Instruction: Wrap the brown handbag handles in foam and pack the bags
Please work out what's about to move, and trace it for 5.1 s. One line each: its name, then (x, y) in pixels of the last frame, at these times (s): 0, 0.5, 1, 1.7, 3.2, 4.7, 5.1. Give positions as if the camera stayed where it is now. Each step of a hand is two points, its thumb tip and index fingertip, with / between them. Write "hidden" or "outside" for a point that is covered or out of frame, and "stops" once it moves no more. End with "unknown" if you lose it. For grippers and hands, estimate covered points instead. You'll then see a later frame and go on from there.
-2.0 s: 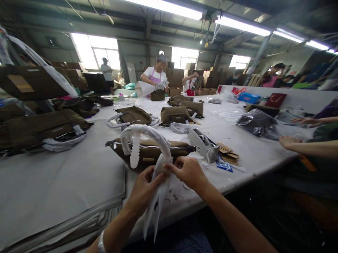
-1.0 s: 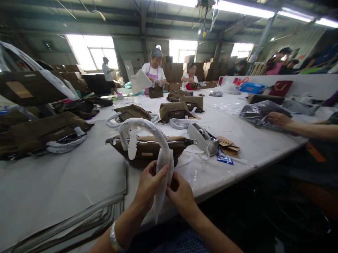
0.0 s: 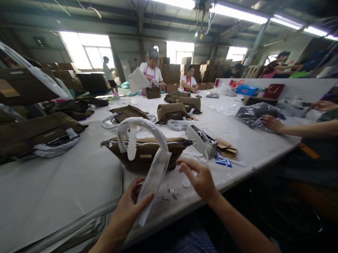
brown handbag with white-wrapped handles: (145, 154) (145, 154) (145, 154) (145, 154) (145, 154) (137, 167) (139, 175)
white foam sleeve: (154, 184) (155, 183) (155, 184) (156, 183) (158, 187) (159, 161) (142, 152)
right hand: (181, 164)/(177, 161) (209, 135)/(210, 140) (218, 145)/(218, 147) (175, 197)/(174, 202) (166, 180)/(155, 178) (159, 128)/(159, 118) (134, 126)/(132, 125)

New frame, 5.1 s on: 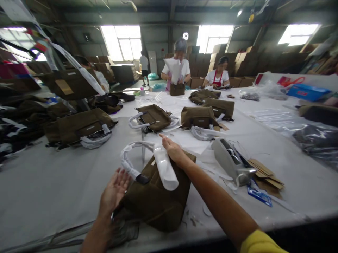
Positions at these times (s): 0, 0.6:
white foam sleeve: (165, 167) (154, 169)
right hand: (161, 138)/(158, 135) (154, 167)/(153, 154)

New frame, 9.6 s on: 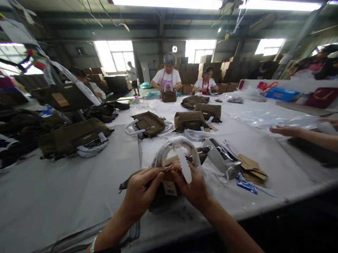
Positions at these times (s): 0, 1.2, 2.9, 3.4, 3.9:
brown handbag with white-wrapped handles: (165, 184) (166, 181) (170, 179) stops
left hand: (162, 175)/(168, 171) (161, 176)/(163, 176) (143, 166)/(143, 157) unknown
right hand: (174, 171)/(171, 171) (169, 174)/(168, 173) (176, 207)/(170, 205) (184, 173)/(190, 159) (182, 170)/(177, 158)

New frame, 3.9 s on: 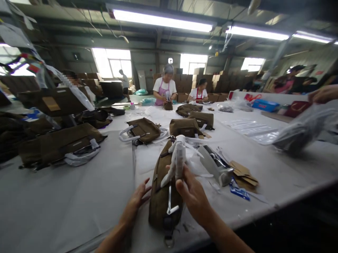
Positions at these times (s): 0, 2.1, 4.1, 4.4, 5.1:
brown handbag with white-wrapped handles: (167, 186) (239, 137) stops
brown handbag with white-wrapped handles: (144, 129) (140, 124) (158, 218) (160, 218) (157, 202)
left hand: (145, 181)/(150, 178) (134, 186)/(138, 183) (166, 212)/(166, 220) (172, 236)/(177, 226) (102, 162)/(104, 160)
right hand: (178, 177)/(173, 166) (148, 113)/(147, 115) (172, 170)/(175, 171) (172, 172)/(176, 173) (175, 170)/(178, 171)

